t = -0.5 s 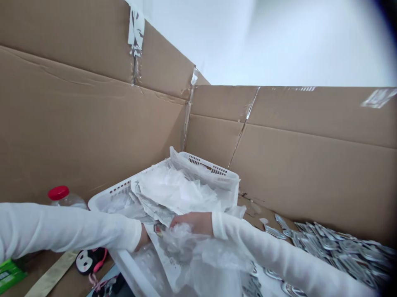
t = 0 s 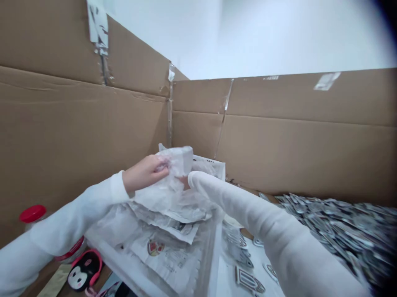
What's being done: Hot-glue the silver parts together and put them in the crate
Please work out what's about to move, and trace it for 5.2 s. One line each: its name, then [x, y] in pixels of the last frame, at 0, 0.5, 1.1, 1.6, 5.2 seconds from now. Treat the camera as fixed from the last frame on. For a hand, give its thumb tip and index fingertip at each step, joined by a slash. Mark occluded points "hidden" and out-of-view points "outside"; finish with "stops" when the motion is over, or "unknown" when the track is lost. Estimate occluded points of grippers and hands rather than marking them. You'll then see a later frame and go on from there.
translucent plastic sheet: [171, 181] [179, 187] [185, 185] [179, 207] hidden
newspaper sheet: [171, 223] [171, 223] [165, 223] [171, 252] [179, 226]
left hand: [170, 172]/[174, 174] [183, 171]/[180, 159] [196, 163]/[194, 162] [191, 171]/[187, 171] [177, 178]/[177, 182]

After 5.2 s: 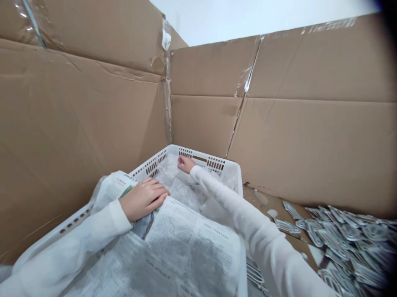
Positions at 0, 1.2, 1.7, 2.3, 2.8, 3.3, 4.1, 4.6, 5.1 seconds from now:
translucent plastic sheet: hidden [145, 280] [191, 236] stops
newspaper sheet: [177, 243] [180, 262] [205, 212] [186, 206] [187, 206] [192, 203] [198, 201] stops
left hand: [168, 197]/[170, 200] [159, 180]/[167, 182] unknown
right hand: [178, 169]/[177, 165] outside [203, 193]/[196, 187] [186, 184]/[183, 179] [211, 175]/[209, 166] [209, 175]/[204, 174] [218, 165]/[214, 164] [228, 159]/[226, 157] [223, 160]/[219, 159]

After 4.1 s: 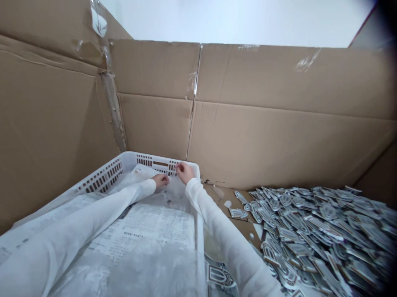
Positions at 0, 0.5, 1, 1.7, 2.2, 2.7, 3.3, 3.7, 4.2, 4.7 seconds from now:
translucent plastic sheet: [146, 271] [146, 271] [146, 271] [146, 271] [131, 282] [161, 237] stops
left hand: [168, 183]/[169, 183] [169, 184]/[167, 185] [137, 174]/[137, 178] [164, 192]/[168, 185] [154, 213]/[153, 215] [140, 199]/[140, 187] [149, 180]/[148, 169] [151, 175]/[149, 169] [148, 173]/[149, 173] unknown
right hand: [178, 169]/[175, 169] [187, 163]/[185, 160] [182, 164]/[179, 164] [173, 190]/[171, 183] [175, 191]/[173, 193] [172, 199]/[172, 196] [164, 194]/[164, 186] [225, 190]/[213, 182] [275, 229]/[278, 204] [264, 229]/[267, 203]

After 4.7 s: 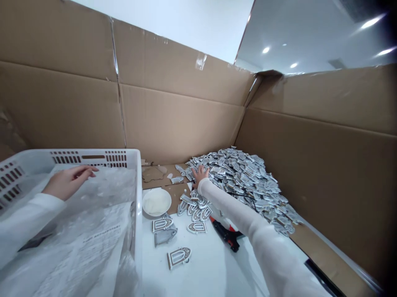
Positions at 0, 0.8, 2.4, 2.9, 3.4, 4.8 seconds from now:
black and red glue gun: [228, 235] [228, 235] [228, 235] [227, 236] [230, 238] [242, 250]
silver arch-shaped part: [179, 257] [177, 253] [202, 227] [202, 227] [202, 227] [204, 223]
right hand: [192, 185]/[193, 167] [214, 216]/[198, 193] [216, 214]/[209, 212] [222, 238]/[214, 219] [254, 249]/[236, 228] [204, 202]/[198, 199]

